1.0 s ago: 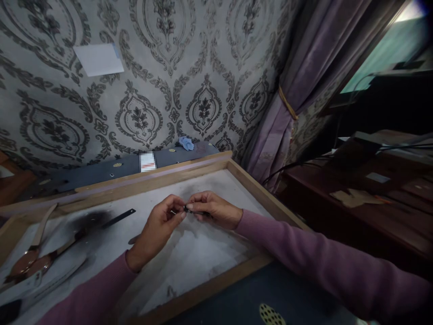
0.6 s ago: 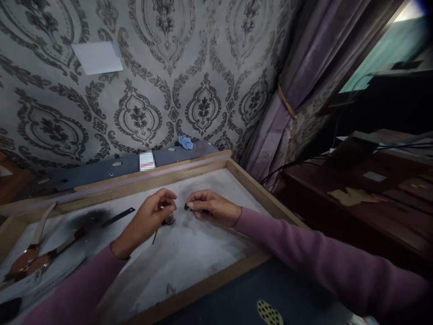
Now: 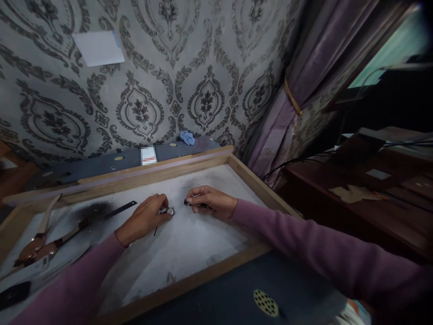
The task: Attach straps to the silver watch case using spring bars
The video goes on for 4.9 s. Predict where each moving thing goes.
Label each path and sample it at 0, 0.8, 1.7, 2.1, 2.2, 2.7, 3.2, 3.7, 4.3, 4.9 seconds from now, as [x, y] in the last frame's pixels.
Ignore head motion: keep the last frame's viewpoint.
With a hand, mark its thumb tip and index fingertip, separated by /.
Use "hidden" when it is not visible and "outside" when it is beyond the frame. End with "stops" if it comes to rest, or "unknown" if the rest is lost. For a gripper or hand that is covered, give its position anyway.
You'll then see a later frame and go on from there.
silver watch case with attached strap: [168, 212] [170, 211] [148, 214] [151, 217] stops
black watch strap with buckle: [198, 205] [191, 203] [172, 210] [173, 211] [172, 211] [172, 214] [172, 215] stops
left hand: [170, 213]/[167, 211] [174, 215]/[173, 216] [156, 216]/[154, 228] [157, 217]/[155, 229] [157, 218]/[154, 229] [159, 219]/[152, 230] [161, 223]/[154, 232] stops
right hand: [185, 201]/[189, 202] [178, 200]/[182, 201] [161, 207]/[163, 210] [161, 208]/[163, 212] [161, 208]/[163, 212] [162, 211]/[163, 215] [162, 213]/[163, 216] stops

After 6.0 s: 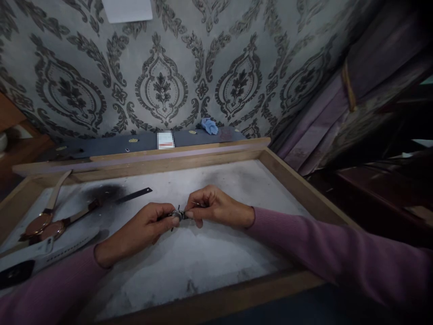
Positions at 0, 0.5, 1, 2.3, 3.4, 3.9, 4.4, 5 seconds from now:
silver watch case with attached strap: [176, 215] [175, 216] [174, 218] [175, 219] [172, 209] [179, 210] [147, 225] [147, 225]
black watch strap with buckle: [190, 215] [189, 217] [188, 218] [188, 219] [205, 195] [211, 209] [216, 205] [216, 199]
left hand: [183, 218]/[173, 229] [183, 220]/[173, 231] [182, 222]/[173, 233] [183, 225]/[176, 236] [178, 214]/[171, 223] [174, 212]/[170, 215] [188, 213]/[186, 219] [179, 213]/[187, 220]
right hand: [185, 216]/[189, 220] [185, 218]/[189, 220] [184, 219]/[187, 223] [185, 223]/[188, 225] [195, 191]/[198, 193] [200, 205]/[203, 207] [204, 200]/[207, 202] [207, 200]/[203, 198]

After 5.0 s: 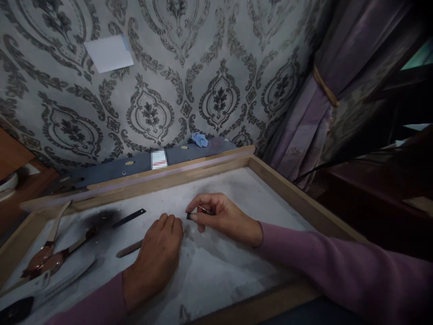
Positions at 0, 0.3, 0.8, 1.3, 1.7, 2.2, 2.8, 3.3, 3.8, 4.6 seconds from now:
silver watch case with attached strap: [131, 248] [131, 248] [131, 248] [131, 248] [131, 248] [131, 248] [131, 248] [131, 248] [131, 248] [162, 232]
left hand: [170, 233]/[179, 239] [177, 228]/[179, 239] [190, 214]/[188, 224] [188, 215]/[190, 223] [188, 215]/[189, 224] [190, 215]/[190, 224] [188, 211]/[189, 222] [189, 213]/[186, 220] [188, 214]/[184, 222] [165, 237]/[161, 235]
right hand: [187, 218]/[187, 215] [192, 208]/[192, 208] [192, 211]/[191, 210] [191, 210]/[191, 209] [191, 210]/[190, 209] [186, 212]/[187, 213] [183, 212]/[185, 214] [188, 209]/[188, 209] [186, 212]/[187, 212] [186, 213]/[187, 213]

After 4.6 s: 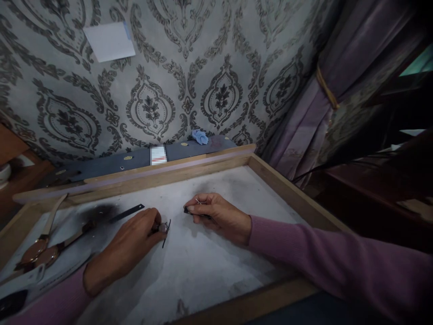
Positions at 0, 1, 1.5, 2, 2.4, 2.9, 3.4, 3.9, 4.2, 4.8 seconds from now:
silver watch case with attached strap: [162, 227] [164, 222] [164, 223] [164, 222] [164, 223] [164, 224] [163, 227] [131, 238] stops
black watch strap with buckle: [198, 214] [191, 218] [190, 221] [188, 222] [188, 222] [188, 223] [192, 219] [208, 216] stops
left hand: [164, 233]/[159, 230] [174, 220]/[168, 235] [175, 229]/[166, 243] [174, 230]/[164, 244] [173, 230]/[165, 243] [173, 230]/[166, 244] [163, 230]/[157, 232] [179, 237]/[180, 246] [172, 241]/[183, 248] [191, 215]/[186, 223]
right hand: [186, 209]/[187, 209] [180, 214]/[181, 215] [179, 217]/[179, 218] [179, 218]/[180, 221] [179, 221]/[179, 222] [179, 220]/[179, 222] [182, 216]/[181, 215] [196, 211]/[196, 210] [198, 213]/[199, 212] [197, 210]/[199, 209]

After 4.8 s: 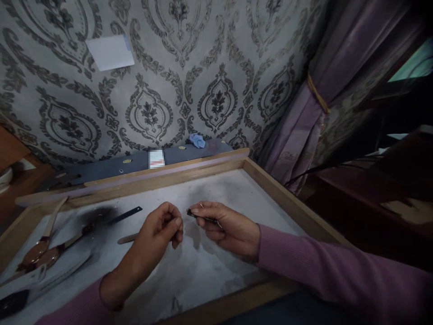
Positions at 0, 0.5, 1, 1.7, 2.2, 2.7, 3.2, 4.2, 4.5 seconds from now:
silver watch case with attached strap: [129, 238] [129, 238] [129, 238] [129, 238] [129, 238] [164, 226] [164, 227] [160, 214] [160, 215]
black watch strap with buckle: [204, 218] [203, 220] [202, 221] [192, 220] [201, 221] [202, 221] [198, 221] [186, 215] [184, 217]
left hand: [185, 217]/[180, 224] [188, 220]/[182, 214] [188, 219]/[182, 213] [186, 220]/[177, 213] [189, 219]/[183, 214] [165, 224]/[162, 223] [161, 232]/[160, 232] [165, 220]/[162, 232] [166, 222]/[163, 234]
right hand: [191, 212]/[193, 211] [189, 214]/[191, 213] [189, 216]/[189, 215] [184, 217]/[185, 218] [188, 215]/[189, 215] [189, 215]/[190, 215] [187, 216]/[186, 215] [175, 210]/[176, 213] [172, 211]/[175, 214]

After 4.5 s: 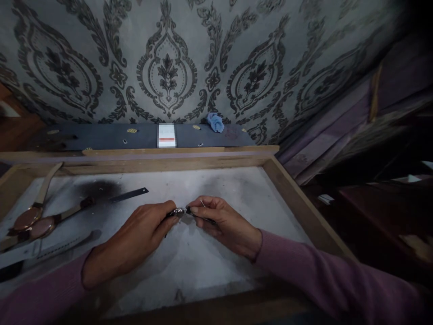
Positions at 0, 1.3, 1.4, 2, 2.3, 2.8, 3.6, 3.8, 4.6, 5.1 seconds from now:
black watch strap with buckle: [202, 217] [200, 218] [200, 218] [198, 218] [194, 218] stops
right hand: [189, 208]/[190, 211] [187, 209]/[189, 211] [187, 209]/[188, 211] [187, 211]/[188, 212] [187, 214]/[186, 216] [187, 219]/[183, 222] [183, 220]/[187, 219] [184, 219]/[187, 220] [186, 221]/[187, 226] [186, 222]/[186, 225]

